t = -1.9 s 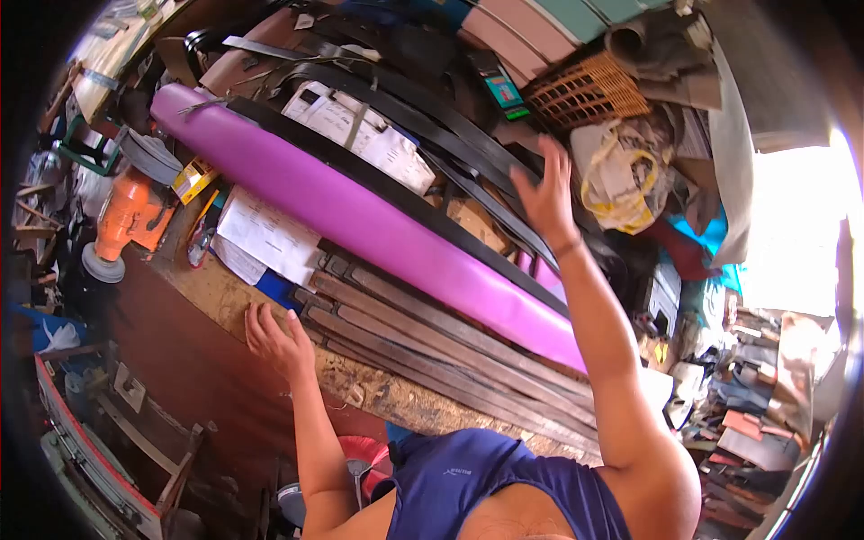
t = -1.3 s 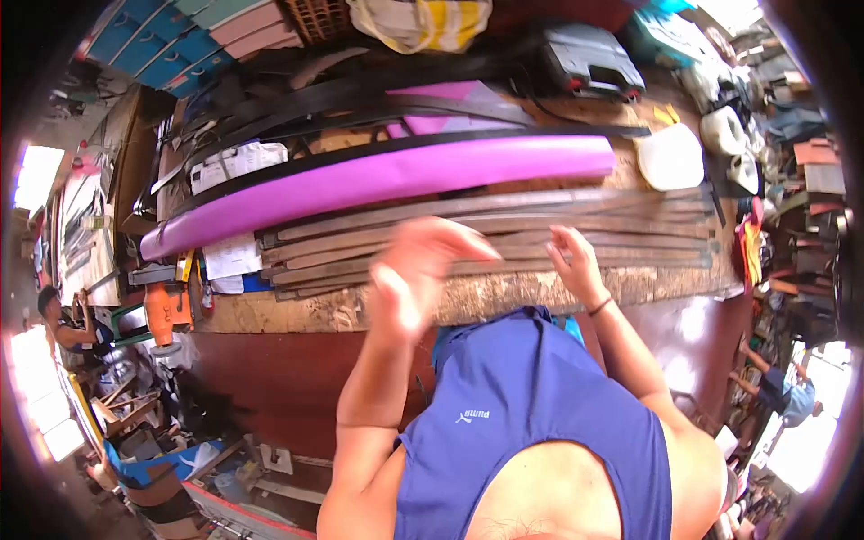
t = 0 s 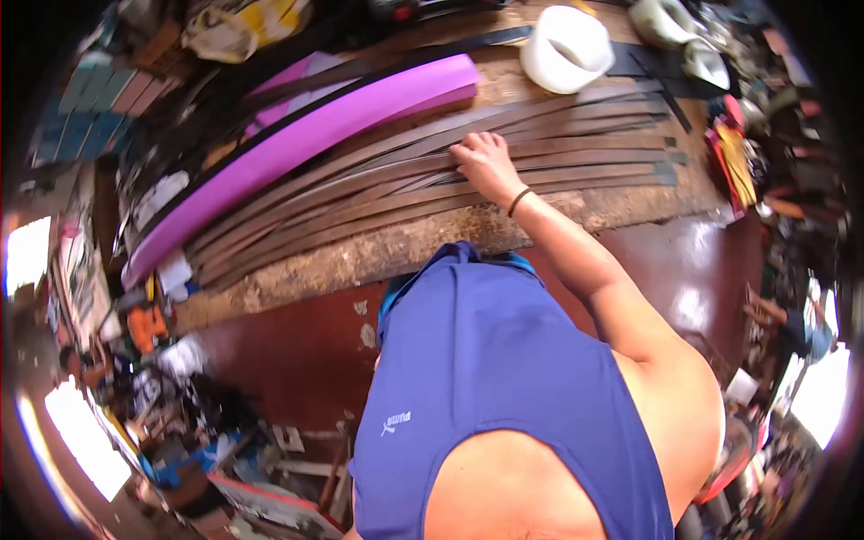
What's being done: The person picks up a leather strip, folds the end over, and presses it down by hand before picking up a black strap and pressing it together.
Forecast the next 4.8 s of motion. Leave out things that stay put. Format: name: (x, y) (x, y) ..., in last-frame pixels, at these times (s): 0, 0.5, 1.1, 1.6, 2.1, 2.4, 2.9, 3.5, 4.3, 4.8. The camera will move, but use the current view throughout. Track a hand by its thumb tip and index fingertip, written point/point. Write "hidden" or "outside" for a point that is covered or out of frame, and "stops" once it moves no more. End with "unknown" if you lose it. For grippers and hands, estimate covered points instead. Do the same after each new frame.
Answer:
brown leather strip: (425, 159) (423, 158) (422, 164) (425, 179) (439, 227) (449, 229) stops
left hand: (398, 354)/(403, 363) (338, 219)/(313, 181) (231, 239)/(219, 221) (166, 287)/(159, 271) (194, 307)/(189, 293) (237, 311)/(223, 287) (293, 272)/(275, 260) (309, 243)/(280, 229) (300, 268)/(277, 267) (340, 326)/(326, 327)
right hand: (463, 167)/(456, 154) (440, 177)/(428, 161) (644, 151)/(639, 139) (660, 155)/(655, 136) (661, 193)/(659, 173) (626, 200)/(632, 177) (556, 192)/(569, 174) (560, 182)/(590, 167) (533, 138)/(535, 133) (541, 123)/(543, 116)

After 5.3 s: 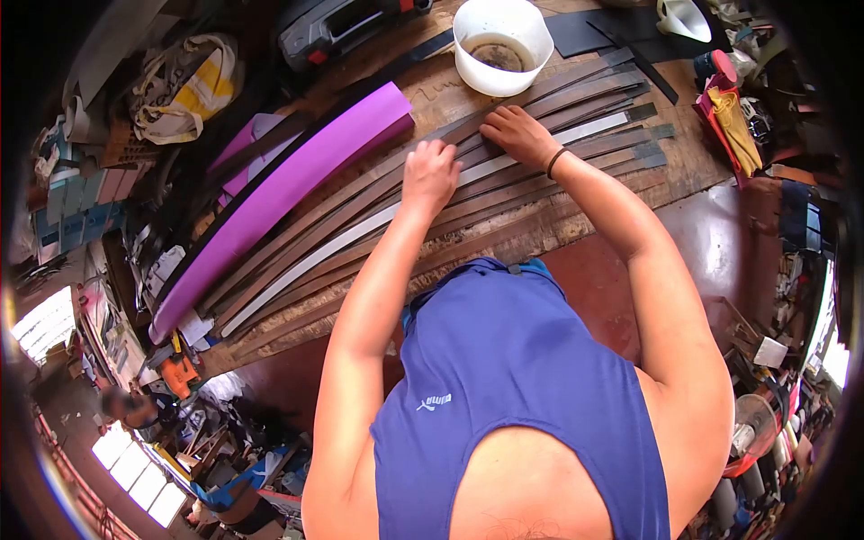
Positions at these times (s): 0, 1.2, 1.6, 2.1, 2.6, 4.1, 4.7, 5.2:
brown leather strip with dark backing: (466, 146) (474, 162) (448, 181) (459, 181) (450, 199) (455, 202) stops
left hand: (459, 164)/(453, 155) (472, 167)/(466, 166) (460, 199)/(454, 195) (448, 190)/(441, 174) (440, 207)/(437, 194) (439, 205)/(435, 197) (438, 207)/(438, 195) (437, 211)/(443, 196)
right hand: (491, 139)/(491, 134) (493, 159)/(496, 142) (489, 183)/(490, 163) (484, 179)/(479, 154) (463, 206)/(453, 207) (455, 212)/(443, 204) (456, 215)/(445, 201) (452, 221)/(446, 208)

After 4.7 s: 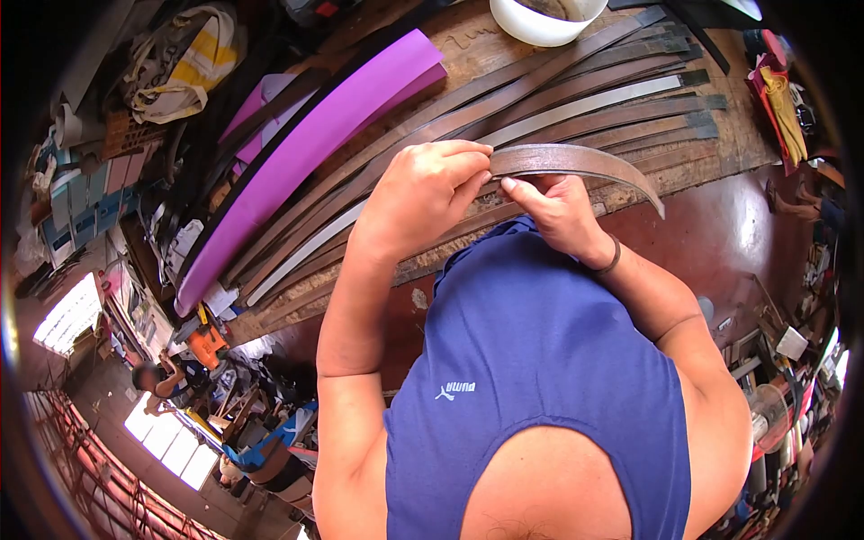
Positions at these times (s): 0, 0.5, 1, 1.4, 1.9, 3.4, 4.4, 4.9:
right hand: (504, 185)/(491, 168) (500, 192)/(492, 176) (503, 186)/(490, 167) (496, 183)/(484, 178) (497, 179)/(484, 178) (494, 183)/(484, 187) stops

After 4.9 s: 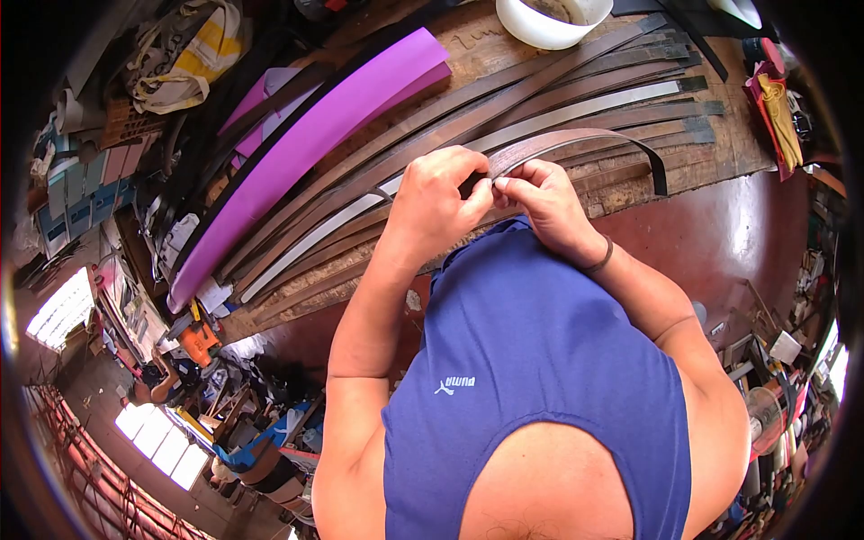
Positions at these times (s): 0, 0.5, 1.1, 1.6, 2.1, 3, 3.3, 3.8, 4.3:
brown leather strip with dark backing: (495, 162) (496, 161) (496, 161) (495, 163) (497, 162) (507, 169) (508, 174) stops
left hand: (483, 181)/(481, 165) (483, 182)/(481, 166) (483, 185)/(482, 171) (482, 184)/(481, 170) (482, 183)/(482, 166) (484, 181)/(494, 164) (486, 188)/(495, 172) stops
right hand: (499, 180)/(492, 186) (501, 177)/(491, 183) (504, 176)/(494, 184) (515, 169)/(495, 177) (507, 178)/(494, 179) (504, 189)/(492, 174) stops

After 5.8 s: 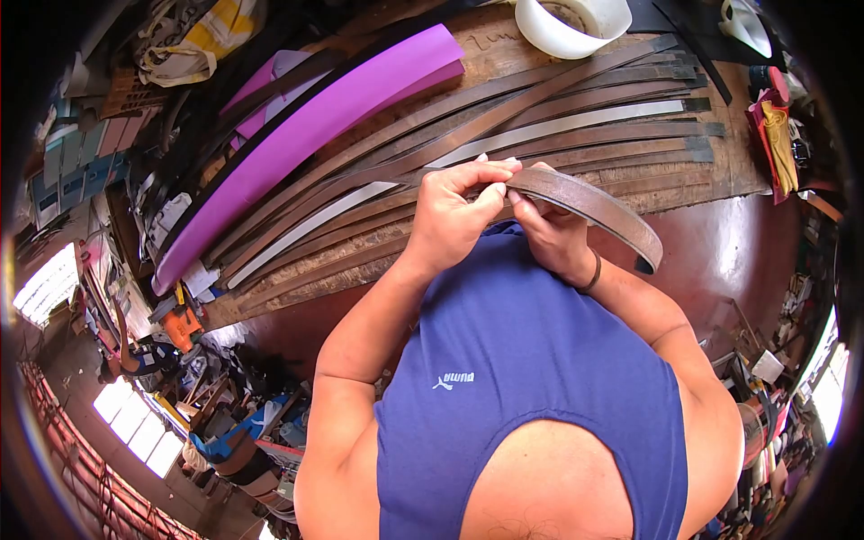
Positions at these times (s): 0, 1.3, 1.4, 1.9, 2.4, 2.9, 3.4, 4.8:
brown leather strip with dark backing: (521, 180) (499, 167) (500, 167) (501, 163) (500, 164) (505, 175) (499, 168) (503, 178)
left hand: (494, 187)/(510, 176) (495, 190)/(495, 184) (496, 187)/(494, 184) (493, 181)/(490, 173) (493, 181)/(491, 179) (499, 193)/(492, 184) (488, 187)/(487, 172) (491, 192)/(491, 182)
right hand: (509, 199)/(511, 188) (505, 189)/(501, 187) (503, 190)/(502, 187) (508, 183)/(495, 177) (506, 188)/(503, 183) (505, 195)/(506, 191) (513, 188)/(501, 182) (505, 197)/(496, 186)

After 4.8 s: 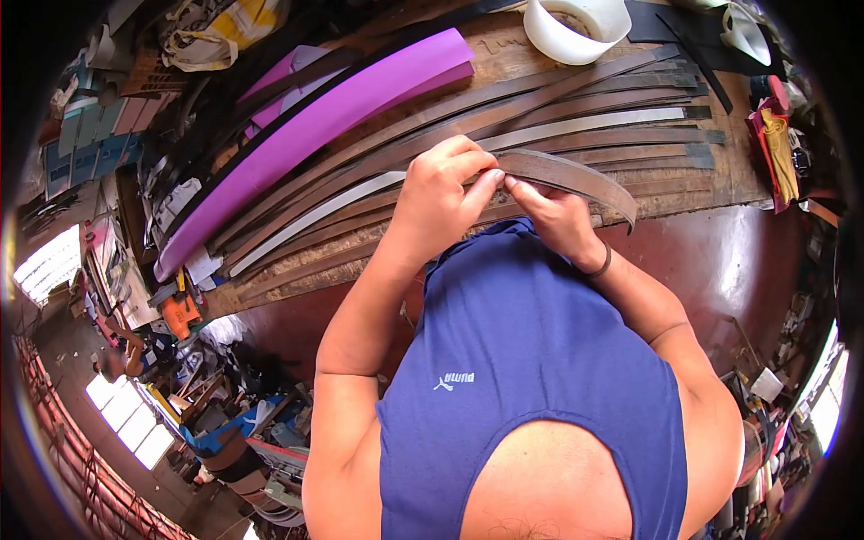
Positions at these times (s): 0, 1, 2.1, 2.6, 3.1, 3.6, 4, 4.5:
brown leather strip with dark backing: (505, 162) (504, 175) (510, 178) (511, 178) (509, 179) (506, 175) (518, 165) (523, 170)
left hand: (493, 173)/(494, 165) (489, 182)/(490, 178) (496, 193)/(494, 189) (498, 195)/(494, 192) (495, 190)/(492, 186) (498, 183)/(510, 159) (502, 185)/(507, 158) (504, 189)/(511, 174)
right hand: (507, 182)/(498, 172) (501, 196)/(497, 184) (510, 200)/(503, 186) (512, 199)/(505, 187) (514, 198)/(506, 190) (518, 197)/(503, 187) (516, 184)/(508, 168) (518, 191)/(510, 182)

